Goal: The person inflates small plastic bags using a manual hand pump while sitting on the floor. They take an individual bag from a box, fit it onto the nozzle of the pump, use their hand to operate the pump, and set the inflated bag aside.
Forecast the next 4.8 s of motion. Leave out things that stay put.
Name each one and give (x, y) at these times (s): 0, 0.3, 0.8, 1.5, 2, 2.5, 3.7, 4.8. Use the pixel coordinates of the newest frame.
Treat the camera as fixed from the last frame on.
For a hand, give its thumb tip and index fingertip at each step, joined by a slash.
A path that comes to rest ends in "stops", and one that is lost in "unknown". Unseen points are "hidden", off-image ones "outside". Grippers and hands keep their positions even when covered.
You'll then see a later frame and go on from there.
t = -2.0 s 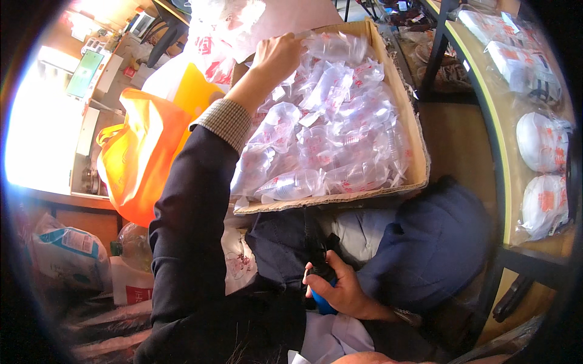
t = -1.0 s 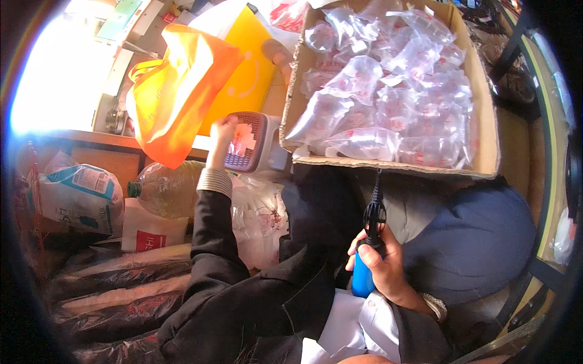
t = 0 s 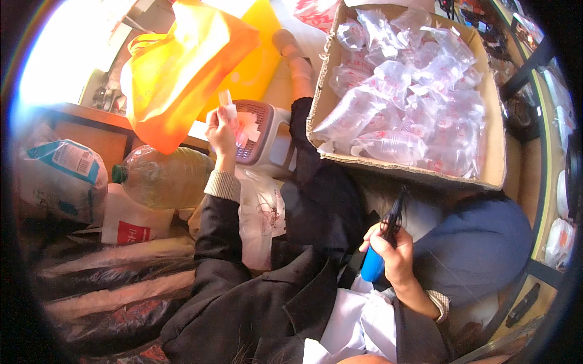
blue and black hand pump: (383, 244) (391, 256) (414, 249) (414, 245) (415, 246) (409, 245) (395, 265) (387, 243)
clear plastic air bag with red print: (231, 116) (406, 195) (432, 210) (416, 205) (416, 209) (410, 188) (408, 162) (365, 125)
left hand: (222, 110)/(228, 115) (380, 211)/(375, 200) (409, 222)/(415, 207) (411, 223)/(408, 219) (404, 242)/(409, 204) (400, 200)/(400, 198) (397, 245)/(402, 230) (375, 184)/(390, 202)
right hand: (375, 237)/(373, 236) (393, 246)/(388, 246) (420, 243)/(401, 224) (406, 233)/(401, 227) (416, 234)/(413, 222) (396, 242)/(394, 239) (407, 246)/(383, 245) (460, 240)/(452, 212)

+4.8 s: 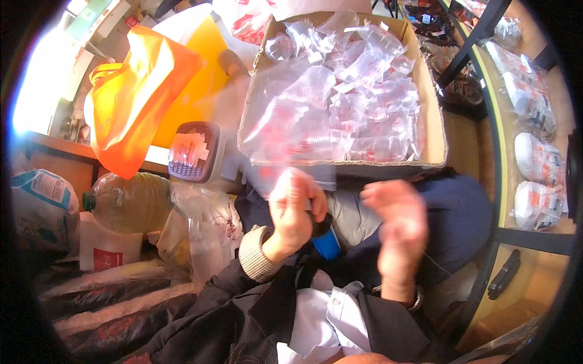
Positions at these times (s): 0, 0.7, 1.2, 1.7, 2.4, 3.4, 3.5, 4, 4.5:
blue and black hand pump: (322, 235) (324, 257) (339, 243) (347, 244) (362, 239) (338, 239) (336, 238) (343, 245) (355, 241)
clear plastic air bag with red print: (287, 127) (266, 100) (357, 126) (401, 16) (412, 34) hidden hidden hidden hidden
clear plastic air bag with red print: hidden hidden hidden hidden hidden (191, 146) (189, 146) (254, 128) (359, 205)
left hand: (300, 180)/(321, 196) (270, 135)/(286, 164) (353, 161)/(353, 187) (399, 18)/(396, 31) (359, 1)/(347, 5) (197, 147)/(196, 151) (192, 148)/(193, 151) (238, 160)/(241, 165) (335, 230)/(345, 205)
right hand: (397, 222)/(388, 197) (328, 250)/(311, 247) (340, 234)/(323, 236) (345, 242)/(330, 240) (361, 237)/(346, 233) (341, 229)/(331, 226) (339, 229)/(329, 227) (333, 240)/(329, 244) (344, 237)/(334, 225)

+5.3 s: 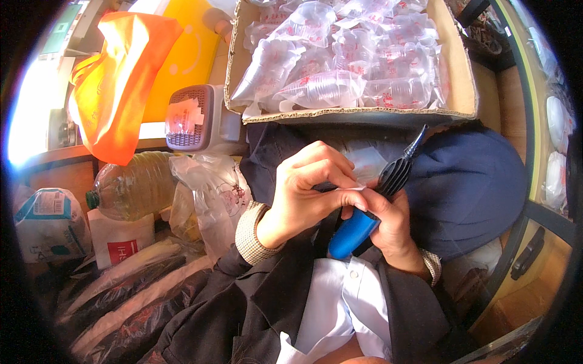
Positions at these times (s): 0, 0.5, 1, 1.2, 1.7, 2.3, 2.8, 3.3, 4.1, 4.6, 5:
blue and black hand pump: (372, 207) (377, 205) (380, 202) (380, 200) (353, 223) (355, 228) (346, 231) (341, 230) (333, 228) (351, 222) (364, 211)
clear plastic air bag with red print: (364, 164) (364, 167) (366, 156) (363, 150) (339, 132) (313, 140) (325, 117) (441, 204) (234, 73) (324, 83) (284, 28)
left hand: (362, 192)/(354, 182) (361, 204)/(351, 159) (369, 194)/(371, 163) (361, 180)/(364, 170) (341, 154)/(339, 145) (337, 175)/(353, 166) (348, 163)/(360, 163) (384, 211)/(383, 209) (257, 113)/(288, 133) (332, 140)/(348, 161) (283, 91)/(292, 106)
right hand: (372, 190)/(354, 189) (375, 187)/(368, 179) (378, 183)/(368, 174) (371, 185)/(363, 182) (367, 214)/(339, 217) (367, 201)/(340, 218) (345, 205)/(337, 185) (473, 207)/(446, 194) (334, 222)/(329, 203) (352, 222)/(345, 190) (363, 211)/(357, 194)

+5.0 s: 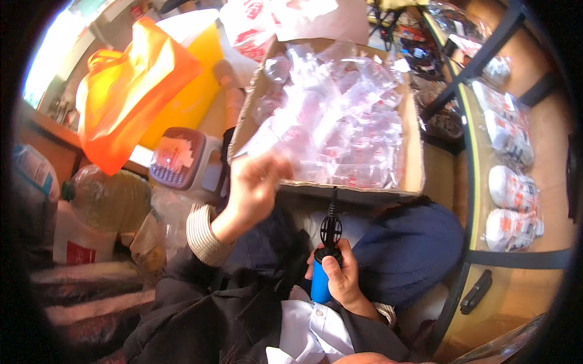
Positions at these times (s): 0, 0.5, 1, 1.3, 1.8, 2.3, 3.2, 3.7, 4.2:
blue and black hand pump: (325, 261) (344, 254) (340, 248) (347, 249) (342, 243) (338, 245) (352, 248) (331, 270) (335, 263)
clear plastic air bag with red print: (296, 118) (364, 180) (275, 53) (293, 48) (286, 52) (286, 52) hidden hidden hidden
clear plastic air bag with red print: hidden hidden hidden hidden hidden hidden (183, 146) (295, 178) (343, 225)
left hand: (283, 163)/(285, 174) (323, 211)/(338, 199) (251, 53)/(257, 46) (278, 46)/(279, 45) (273, 44)/(263, 42) (191, 162)/(183, 158) (176, 132)/(177, 133) (304, 202)/(303, 211) (323, 226)/(326, 230)
right hand: (325, 260)/(320, 249) (356, 264)/(345, 241) (357, 250)/(344, 233) (365, 245)/(350, 233) (357, 241)/(344, 231) (344, 247)/(336, 234) (366, 248)/(352, 233) (327, 264)/(319, 267) (338, 254)/(318, 239)

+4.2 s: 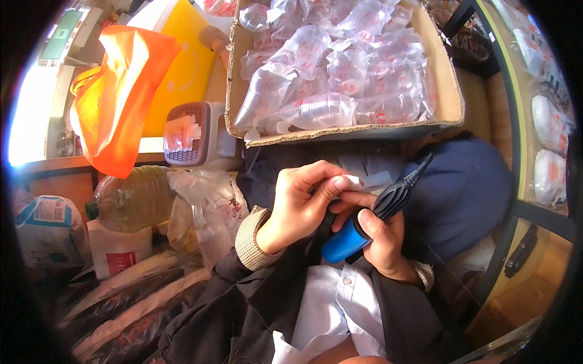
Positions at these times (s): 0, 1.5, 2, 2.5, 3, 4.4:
blue and black hand pump: (364, 223) (372, 215) (352, 234) (353, 240) (354, 240) (346, 255)
clear plastic air bag with red print: (369, 175) (359, 161) (357, 152) (342, 158) (325, 89) (398, 147)
left hand: (344, 179)/(349, 183) (339, 172)/(343, 172) (340, 167)/(339, 161) (343, 205)/(354, 187) (348, 197)/(356, 197) (386, 189)/(396, 185)
right hand: (366, 213)/(342, 195) (356, 209)/(351, 212) (348, 231)/(337, 238) (354, 242)/(337, 246) (353, 237)/(340, 242) (393, 197)/(382, 172)

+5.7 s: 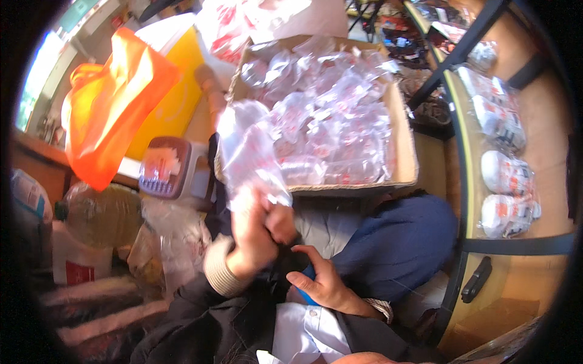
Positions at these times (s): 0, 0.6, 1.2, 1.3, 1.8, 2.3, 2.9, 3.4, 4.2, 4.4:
blue and black hand pump: (297, 273) (304, 272) (311, 266) (307, 266) (309, 265) (308, 264) (308, 263) (327, 286) (325, 269) (328, 268)
clear plastic air bag with red print: (251, 153) (283, 149) (266, 57) (285, 60) (286, 80) hidden hidden hidden hidden hidden
clear plastic air bag with red print: hidden hidden hidden hidden hidden (161, 161) (158, 160) (308, 228) (330, 234) (320, 227)
left hand: (247, 187)/(264, 211) (279, 191)/(290, 208) (260, 97)/(254, 112) (266, 90)/(255, 101) (217, 77)/(211, 72) (173, 161)/(165, 162) (152, 154)/(153, 158) (304, 246)/(295, 244) (319, 251)/(312, 244) (321, 254)/(316, 248)
right hand: (287, 276)/(293, 253) (296, 272)/(293, 252) (304, 268)/(304, 255) (302, 270)/(302, 256) (302, 268)/(302, 257) (302, 266)/(302, 254) (299, 265)/(302, 253) (319, 288)/(305, 284) (335, 259)/(308, 255) (330, 253)/(313, 251)

